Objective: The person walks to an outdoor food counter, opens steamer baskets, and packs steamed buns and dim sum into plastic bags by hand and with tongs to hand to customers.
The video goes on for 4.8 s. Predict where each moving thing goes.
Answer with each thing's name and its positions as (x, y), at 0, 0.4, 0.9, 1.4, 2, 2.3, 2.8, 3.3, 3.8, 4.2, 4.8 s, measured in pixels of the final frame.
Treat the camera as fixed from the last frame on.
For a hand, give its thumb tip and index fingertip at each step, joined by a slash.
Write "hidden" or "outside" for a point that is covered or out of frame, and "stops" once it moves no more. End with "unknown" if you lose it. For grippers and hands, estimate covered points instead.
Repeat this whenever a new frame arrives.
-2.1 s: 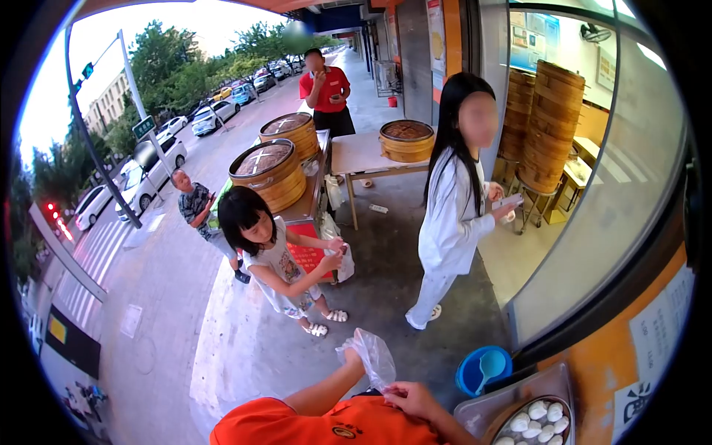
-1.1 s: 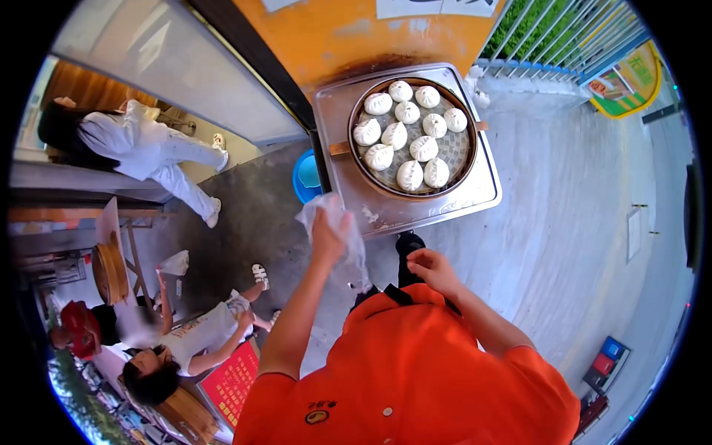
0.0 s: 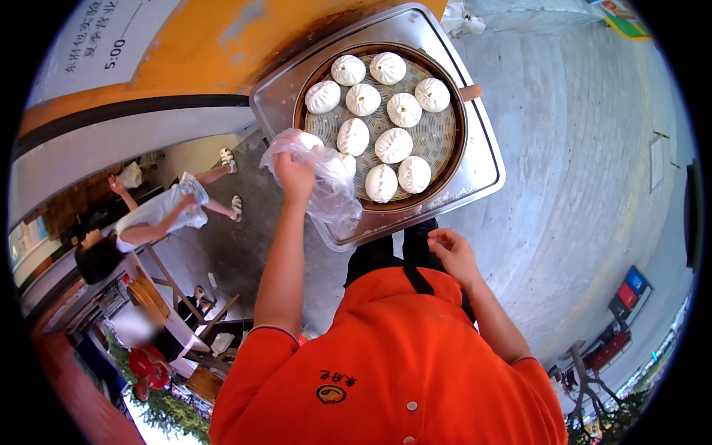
clear plastic bag: (317, 178) (360, 155) (353, 159) (318, 161) (331, 194) (335, 178) (340, 161) (329, 168) (338, 169) (346, 175) (240, 334)
white steamed bun: (353, 137) (357, 137) (362, 137) (326, 142) hidden hidden hidden hidden hidden hidden hidden
left hand: (314, 151)/(302, 138) (373, 153)/(365, 114) (359, 152)/(366, 129) (319, 144)/(313, 130) (337, 175)/(331, 151) (347, 164)/(339, 144) (351, 153)/(339, 155) (301, 159)/(315, 146) (309, 173)/(305, 169) (300, 201)/(298, 195) (225, 339)/(220, 336)
right hand: (431, 243)/(430, 238) (431, 242)/(430, 237) (433, 237)/(432, 232) (430, 233)/(430, 228) (388, 232)/(388, 222) (338, 198)/(345, 188) (356, 156)/(357, 169) (371, 151)/(358, 148) (366, 162)/(382, 157) (400, 171)/(396, 166) (241, 313)/(233, 314)

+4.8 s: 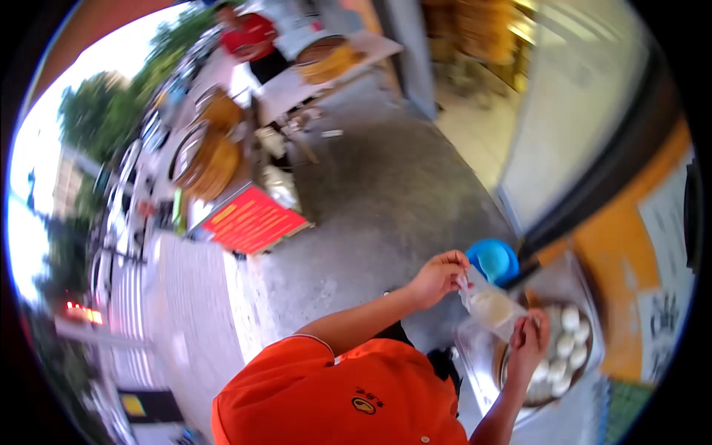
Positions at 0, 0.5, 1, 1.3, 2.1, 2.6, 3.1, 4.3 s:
clear plastic bag: (491, 305) (299, 215) (242, 155) (216, 133) (221, 135) (255, 146) (371, 207) (564, 359)
metal tongs: hidden hidden hidden (207, 100) (208, 112) (231, 140) (299, 176) (546, 417)
left hand: (460, 268)/(464, 263) (294, 207)/(307, 207) (232, 161)/(234, 158) (206, 142)/(210, 140) (213, 133)/(214, 137) (257, 141)/(255, 145) (363, 198)/(364, 214) (566, 343)/(569, 342)
right hand: (528, 319)/(530, 313) (306, 207)/(305, 204) (263, 144)/(260, 146) (257, 121)/(257, 122) (232, 116)/(230, 115) (260, 146)/(255, 155) (365, 212)/(375, 243) (505, 417)/(521, 417)

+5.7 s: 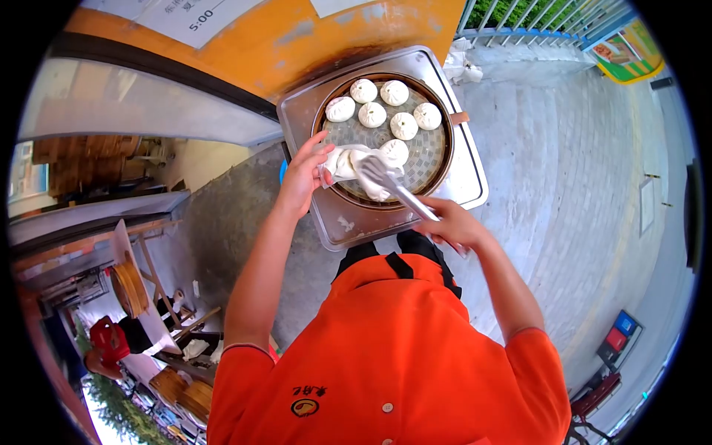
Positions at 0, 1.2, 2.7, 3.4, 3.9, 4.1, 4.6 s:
clear plastic bag: (350, 165) (340, 167) (332, 164) (341, 177) (360, 177) (358, 179) (335, 173)
metal tongs: (405, 198) (392, 207) (421, 178) (417, 167) (378, 194) (366, 186) (382, 130)
white steamed bun: (375, 170) (351, 171) hidden hidden hidden hidden hidden
white steamed bun: (376, 190) (376, 190) (362, 164) (358, 180) hidden hidden hidden
white steamed bun: (394, 152) (394, 152) (394, 152) (396, 155) (354, 179) (341, 174) (314, 181)
left hand: (324, 154)/(327, 134) (304, 167)/(308, 159) (283, 173)/(290, 163) (299, 167)/(307, 158) (323, 162)/(331, 149) (321, 168)/(329, 157) (287, 178)/(291, 168)
right hand: (419, 227)/(413, 202) (415, 222)/(413, 196) (440, 209)/(440, 174) (434, 190)/(430, 170) (405, 228)/(397, 200) (383, 207)/(375, 178) (398, 166)/(394, 132)

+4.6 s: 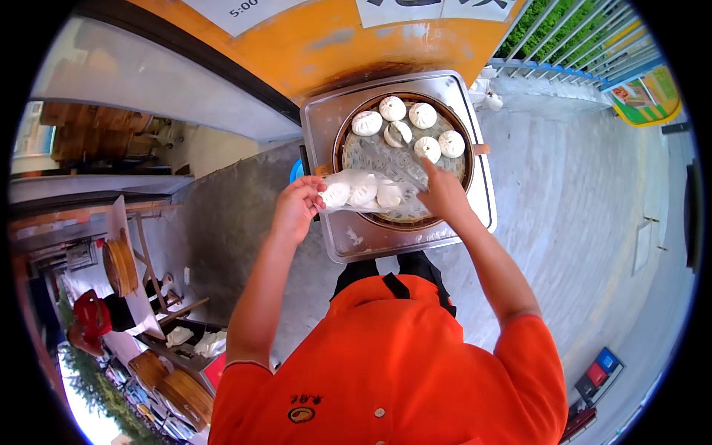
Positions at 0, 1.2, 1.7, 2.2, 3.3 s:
clear plastic bag: (363, 192) (357, 189) (375, 186) (365, 191) (255, 315)
metal tongs: (413, 156) (417, 186) (381, 200) (412, 145) (219, 303)
white steamed bun: (367, 123) (373, 159) (361, 184) (362, 193) hidden
left hand: (313, 191)/(318, 181) (319, 180)/(328, 165) (334, 182)/(343, 167) (323, 185)/(331, 172) (222, 293)/(232, 280)
right hand: (423, 193)/(424, 159) (433, 217)/(421, 193) (407, 232)/(405, 197) (404, 182)/(417, 178) (245, 314)/(236, 303)

